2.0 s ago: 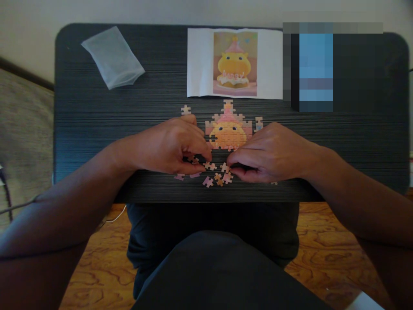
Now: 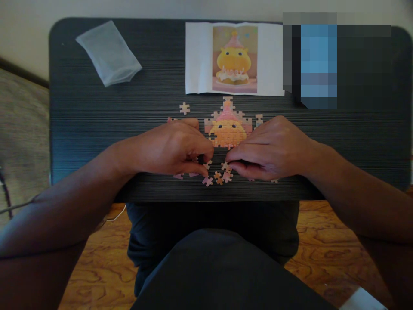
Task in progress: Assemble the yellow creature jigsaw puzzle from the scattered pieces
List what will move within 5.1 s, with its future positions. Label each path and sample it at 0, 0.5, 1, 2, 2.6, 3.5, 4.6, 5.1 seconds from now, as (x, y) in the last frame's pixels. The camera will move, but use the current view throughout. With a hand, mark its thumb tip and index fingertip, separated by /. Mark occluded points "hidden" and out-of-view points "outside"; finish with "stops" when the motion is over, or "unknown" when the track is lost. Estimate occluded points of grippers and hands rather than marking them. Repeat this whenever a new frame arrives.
pale pink jigsaw piece: (208, 164) (208, 163) (210, 164) (217, 147) (225, 150) stops
pink and cream jigsaw piece: (226, 164) (239, 152) (237, 152) (236, 151) stops
left hand: (208, 169)/(207, 172) (205, 162)/(210, 170) (207, 158)/(202, 163) (220, 150)/(215, 153) (225, 150)/(212, 157) stops
right hand: (235, 163)/(231, 162) (248, 149)/(240, 151) (245, 154)/(238, 155) (243, 150)/(238, 148) (241, 151)/(241, 151) (242, 150)/(238, 150) (248, 153)/(242, 155) (248, 153)/(241, 155)

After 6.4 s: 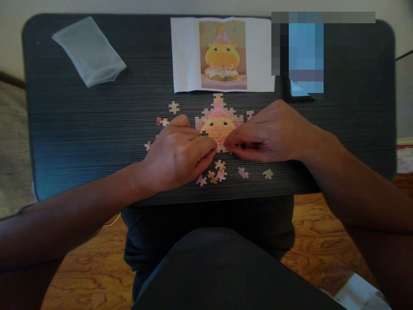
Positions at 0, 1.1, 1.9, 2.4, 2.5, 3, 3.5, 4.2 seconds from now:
pale pink jigsaw piece: (219, 147) (218, 147) (218, 146) (219, 145) (218, 145) (216, 152) (213, 158) (209, 157)
left hand: (215, 149)/(206, 157) (214, 151)/(204, 158) (216, 149)/(207, 156) (213, 148)/(211, 154) (213, 148)/(205, 158) (211, 152)/(202, 161) (207, 156)/(193, 167) (202, 145)/(197, 151)
right hand: (234, 147)/(229, 146) (234, 148)/(230, 147) (233, 148)/(230, 148) (241, 140)/(237, 142) (242, 138)/(239, 140) (248, 130)/(246, 133) (252, 126)/(248, 130) (291, 90)/(283, 97)

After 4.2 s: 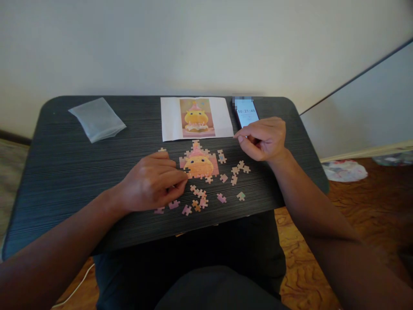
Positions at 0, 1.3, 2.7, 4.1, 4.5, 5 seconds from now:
left hand: (186, 179)/(182, 185) (149, 137)/(149, 142) (157, 138)/(156, 144) (157, 152)/(156, 149) (163, 172)/(166, 170) (162, 172)/(165, 169)

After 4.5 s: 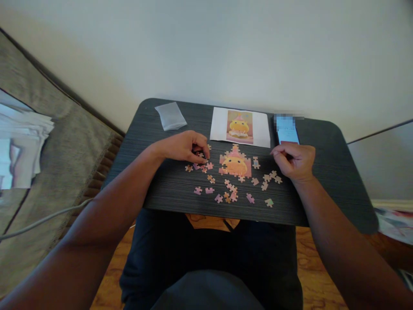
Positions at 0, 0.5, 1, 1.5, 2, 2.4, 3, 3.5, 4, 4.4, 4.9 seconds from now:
red and cream jigsaw piece: (200, 154) (203, 156) (204, 155) (202, 155) (201, 154) (200, 154) (201, 152) (207, 154) (208, 155) (209, 155) (212, 155)
left hand: (207, 162)/(208, 161) (206, 162)/(207, 160) (204, 161)/(210, 156) (200, 160)/(207, 153) (199, 158)/(200, 152) (198, 156)/(198, 153) (201, 155)/(197, 153) (207, 157)/(210, 153) (208, 158)/(211, 154) (209, 158)/(210, 154) (214, 159)/(211, 156)

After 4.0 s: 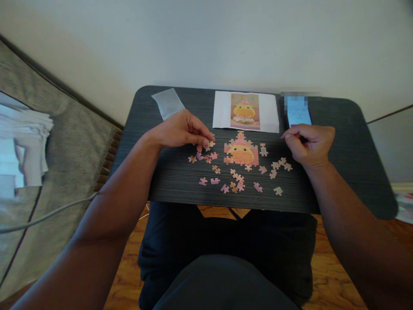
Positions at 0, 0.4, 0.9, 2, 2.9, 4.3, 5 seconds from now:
red and cream jigsaw piece: (211, 144) (212, 144) (216, 144) (229, 154) (224, 139) (220, 132) (217, 129)
left hand: (211, 147)/(214, 142) (212, 146)/(213, 143) (218, 147)/(214, 145) (226, 157)/(229, 153) (225, 143)/(224, 141) (221, 135)/(219, 136) (219, 132)/(217, 131)

